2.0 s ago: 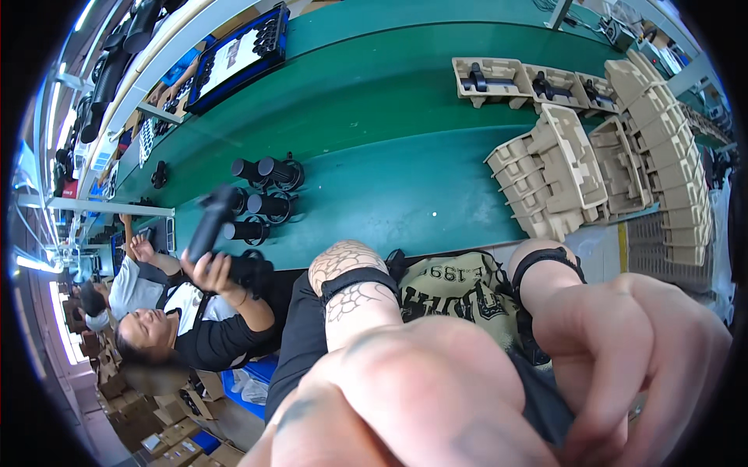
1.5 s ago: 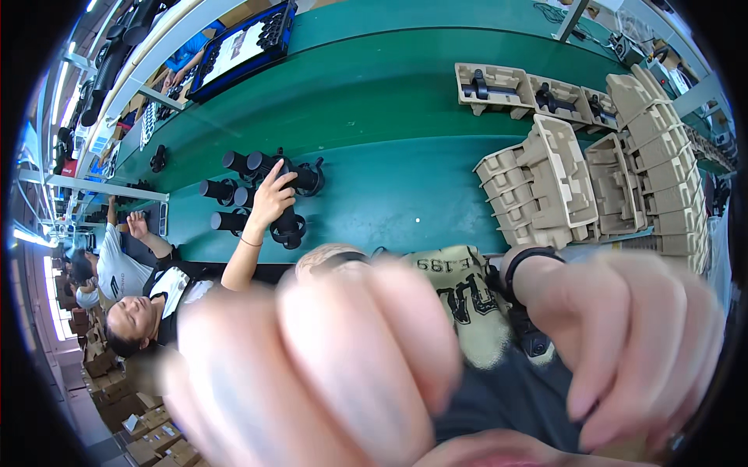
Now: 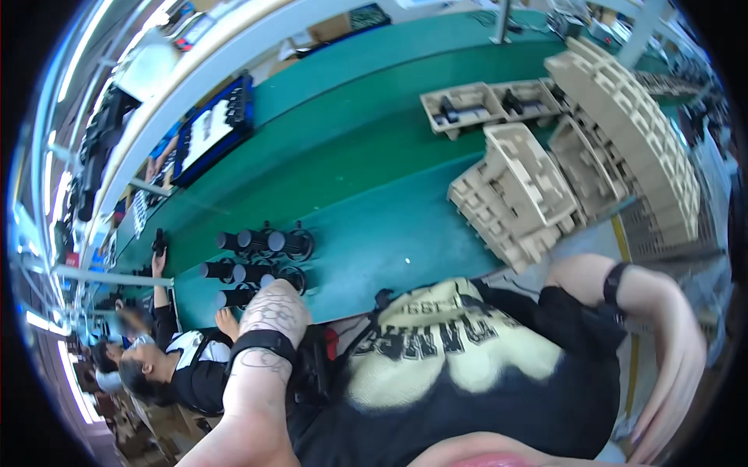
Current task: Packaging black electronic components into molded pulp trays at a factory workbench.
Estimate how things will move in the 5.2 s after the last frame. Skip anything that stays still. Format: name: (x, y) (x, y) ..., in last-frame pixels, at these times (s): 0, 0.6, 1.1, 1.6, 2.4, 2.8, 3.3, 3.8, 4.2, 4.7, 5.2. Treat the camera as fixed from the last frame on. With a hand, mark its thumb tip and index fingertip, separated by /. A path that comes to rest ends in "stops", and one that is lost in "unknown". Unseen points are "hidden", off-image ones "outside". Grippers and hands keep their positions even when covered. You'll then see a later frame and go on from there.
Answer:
beige molded pulp tray: (528, 173) (516, 166) (383, 229) (375, 227) (375, 227) (382, 226) (367, 211) (430, 121) (439, 110) stops
beige molded pulp tray: hidden hidden (486, 173) (486, 173) (486, 173) (486, 173) (486, 173) (486, 173) (492, 178) (449, 149) (452, 150)
black cylindrical component: (290, 243) (290, 243) (290, 243) (298, 218) (371, 233) (378, 231) (363, 217) (427, 123) (436, 114) stops
right hand: (670, 404)/(661, 421) (513, 190)/(520, 175) (404, 238)/(391, 223) (408, 244)/(398, 215) (407, 235)/(390, 216) (442, 284)/(427, 282) (448, 409)/(493, 451) (550, 233)/(556, 219) (544, 245)/(552, 238) (551, 178)/(547, 168) (520, 135)/(520, 130)

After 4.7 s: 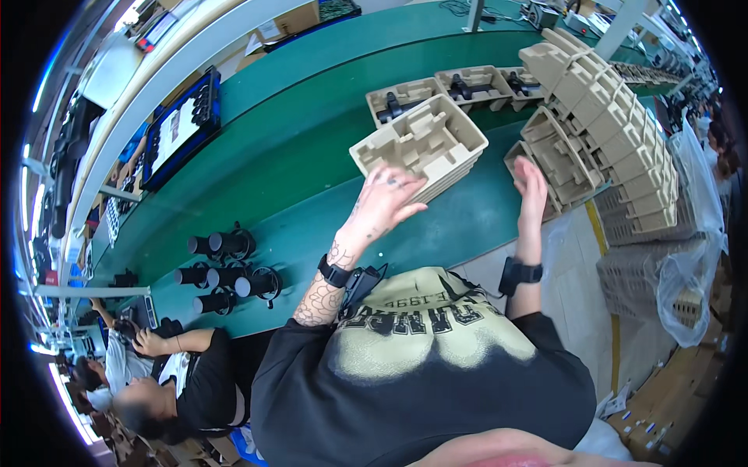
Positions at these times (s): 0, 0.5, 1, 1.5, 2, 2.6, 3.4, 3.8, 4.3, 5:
beige molded pulp tray: (418, 142) (419, 146) (327, 254) (328, 254) (322, 252) (325, 260) (309, 219) (265, 241) stops
black cylindrical component: (258, 284) (258, 284) (258, 284) (258, 284) (258, 284) (258, 284) (258, 284) (257, 283) (296, 242) (300, 225)
left hand: (410, 191)/(407, 181) (362, 158)/(359, 170) (276, 265)/(272, 277) (280, 289)/(270, 278) (484, 427)/(502, 397) (276, 286)/(276, 294) (307, 287)/(287, 280) (256, 281)/(232, 282) (330, 279)/(345, 278) (296, 243)/(288, 234)
right hand: (525, 167)/(520, 158) (492, 126)/(493, 121) (396, 244)/(409, 241) (377, 234)/(388, 242) (369, 221)/(381, 229) (375, 215)/(394, 219) (336, 184)/(341, 171) (311, 225)/(296, 204) (321, 255)/(298, 230) (329, 206)/(315, 202)

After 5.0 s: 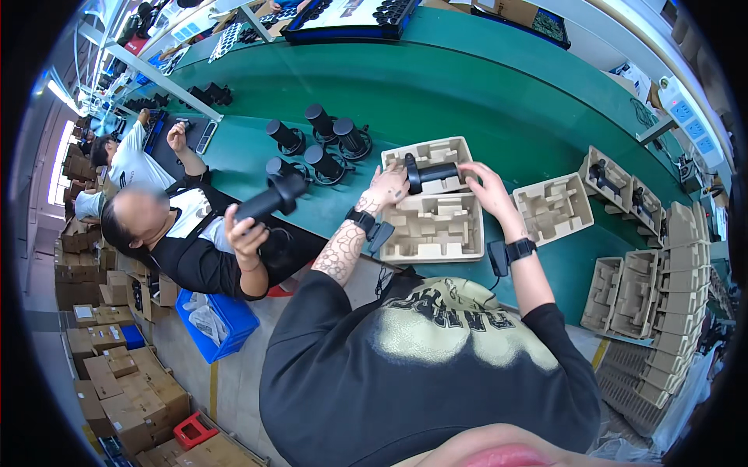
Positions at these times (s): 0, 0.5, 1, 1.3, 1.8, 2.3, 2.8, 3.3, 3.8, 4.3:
beige molded pulp tray: (428, 167) (440, 155) (552, 140) (567, 144) (565, 150) (585, 165) stops
beige molded pulp tray: (430, 228) (430, 228) (430, 228) (430, 228) (430, 228) (433, 233) (436, 233) (437, 178) stops
beige molded pulp tray: (553, 209) (553, 209) (553, 209) (553, 209) (553, 209) (553, 209) (553, 209) (553, 209) (553, 219) (548, 244)
black cylindrical component: (428, 174) (428, 163) (539, 141) (556, 145) (556, 150) (581, 163) stops
left hand: (406, 184)/(404, 171) (394, 171)/(388, 171) (513, 135)/(513, 135) (535, 143)/(539, 133) (542, 151)/(548, 137) (394, 235)/(386, 234) (384, 228)/(381, 231) (398, 192)/(397, 182) (528, 215)/(519, 226) (516, 213)/(500, 215)
right hand: (469, 183)/(461, 169) (486, 187)/(490, 171) (533, 298)/(536, 292) (531, 297)/(535, 292) (536, 288)/(538, 284) (491, 245)/(495, 223) (494, 249)/(499, 225) (502, 202)/(507, 183) (589, 236)/(597, 224) (585, 269)/(596, 259)

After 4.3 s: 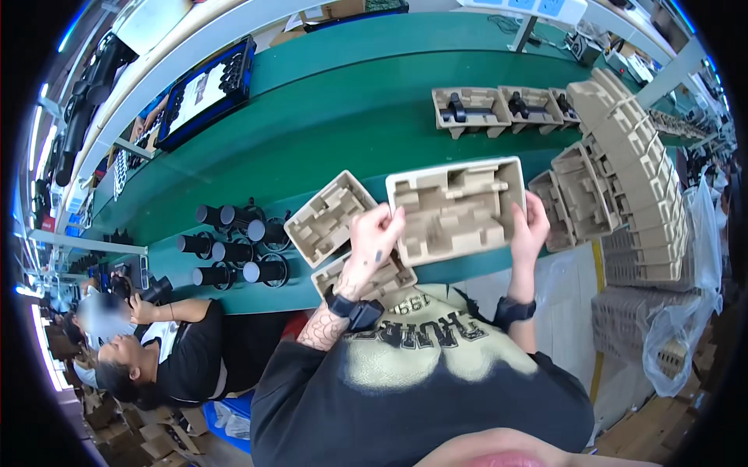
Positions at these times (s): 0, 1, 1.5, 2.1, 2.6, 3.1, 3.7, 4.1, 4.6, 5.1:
beige molded pulp tray: (456, 210) (446, 188) stops
beige molded pulp tray: hidden hidden (480, 248) (464, 246) stops
black cylindrical component: (267, 272) (267, 272) (267, 272) (265, 273) (335, 247) (322, 214) stops
black cylindrical component: (268, 232) (268, 232) (268, 232) (268, 232) (268, 232) (268, 232) (251, 229) (331, 252) (348, 282) (349, 282)
left hand: (403, 204)/(390, 215) (397, 205)/(389, 219) (361, 416)/(332, 431) (260, 264)/(235, 256) (323, 280)/(361, 291) (324, 235)/(317, 219) (250, 228)/(231, 223) (359, 280)/(370, 274) (354, 300)/(346, 279) (231, 242)/(212, 241)
right hand: (511, 208)/(517, 191) (505, 190)/(508, 178) (518, 252)/(519, 240) (493, 194)/(493, 179) (346, 290)/(324, 260) (337, 212)/(326, 196) (410, 210)/(404, 193) (345, 281)/(332, 229) (370, 279)/(353, 274) (421, 219)/(411, 209)

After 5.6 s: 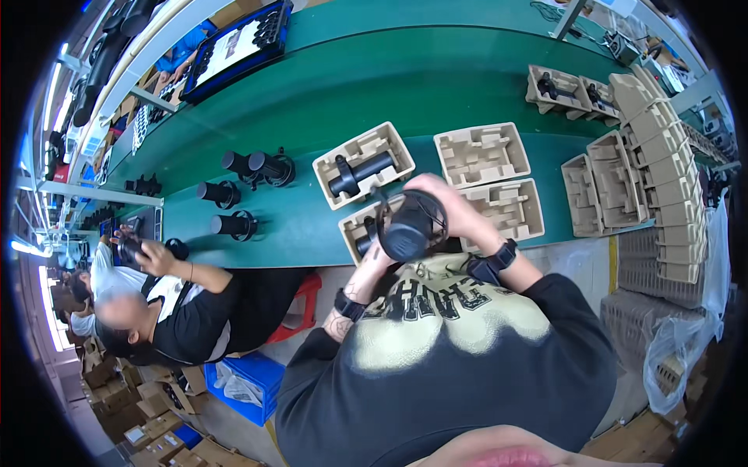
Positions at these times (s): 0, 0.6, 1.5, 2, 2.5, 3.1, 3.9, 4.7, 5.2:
beige molded pulp tray: (362, 165) (362, 165) (362, 165) (362, 165) (362, 165) (362, 165) (394, 162) (486, 86) (505, 87)
beige molded pulp tray: (376, 231) (376, 231) (376, 231) (376, 231) (376, 231) (376, 231) (376, 231) (402, 207) (394, 199)
beige molded pulp tray: (482, 155) (482, 155) (468, 150) (479, 159) (479, 159) (479, 159) (484, 142) (543, 84) (558, 87)
beige molded pulp tray: (503, 214) (503, 214) (503, 214) (503, 214) (503, 214) (503, 214) (503, 214) (500, 202) (483, 190)
black cylindrical component: (359, 173) (359, 173) (359, 173) (359, 173) (359, 173) (359, 173) (390, 171) (484, 89) (503, 89)
black cylindrical component: (369, 235) (369, 235) (369, 235) (369, 235) (369, 235) (369, 235) (369, 235) (395, 211) (388, 205)
black cylindrical component: (411, 225) (470, 161) (460, 159) (472, 166) (472, 166) (472, 166) (481, 149) (542, 86) (555, 88)
black cylindrical component: hidden (254, 215) (254, 215) (293, 196) (447, 230) (488, 223) (496, 216) (497, 211) (476, 195)
left hand: (399, 220)/(405, 213) (435, 206)/(435, 187) (323, 216)/(320, 204) (296, 194)/(282, 181) (422, 217)/(430, 214) (336, 205)/(334, 200) (446, 172)/(437, 181) (461, 206)/(439, 223) (442, 194)/(430, 202)
right hand: (417, 225)/(402, 185) (459, 155)/(459, 145) (455, 139)/(451, 123) (476, 171)/(473, 157) (446, 252)/(444, 203) (498, 219)/(494, 209) (434, 150)/(443, 144) (514, 99)/(521, 86) (544, 227)/(550, 222)

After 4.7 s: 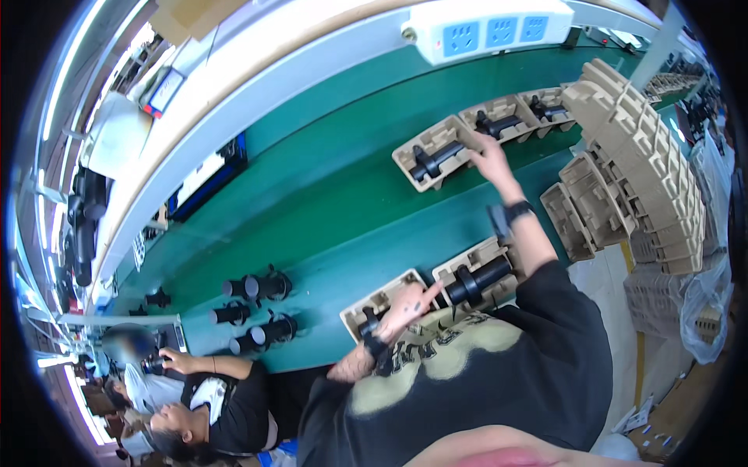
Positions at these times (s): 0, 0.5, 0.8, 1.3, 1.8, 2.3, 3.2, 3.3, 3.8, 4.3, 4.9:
beige molded pulp tray: (436, 152) (458, 145) stops
beige molded pulp tray: (383, 306) (375, 300) (289, 234) (304, 200) (315, 202) stops
beige molded pulp tray: (496, 120) (513, 118) stops
beige molded pulp tray: (477, 273) (458, 264) (364, 186) (379, 170) (388, 172) stops
black cylindrical component: (434, 159) (455, 151) stops
black cylindrical component: (374, 319) (368, 313) (283, 246) (300, 209) (311, 208) stops
black cylindrical component: (494, 124) (509, 122) stops
black cylindrical component: (477, 280) (453, 272) (360, 193) (375, 178) stops
tall stack of pulp trays: (643, 158) (643, 158) (643, 158) (643, 158) (643, 158) (649, 176) (659, 243) (659, 243) (648, 232) (637, 228) (628, 209)
left hand: (440, 286)/(426, 304) (421, 277)/(413, 286) (316, 206)/(312, 218) (347, 181)/(339, 184) (374, 227)/(367, 207) (414, 260)/(419, 245) (575, 287)/(590, 258) (588, 280)/(598, 256) (590, 270)/(594, 264) (568, 229)/(574, 222) (613, 298)/(631, 300)
right hand: (469, 152)/(473, 133) (536, 263)/(541, 255) (524, 249)/(531, 237) (525, 249)/(533, 237) (702, 255)/(717, 265) (684, 270)/(682, 259) (625, 321)/(638, 309) (668, 315)/(685, 310) (629, 253)/(649, 208) (630, 251)/(646, 214) (630, 264)/(644, 233)

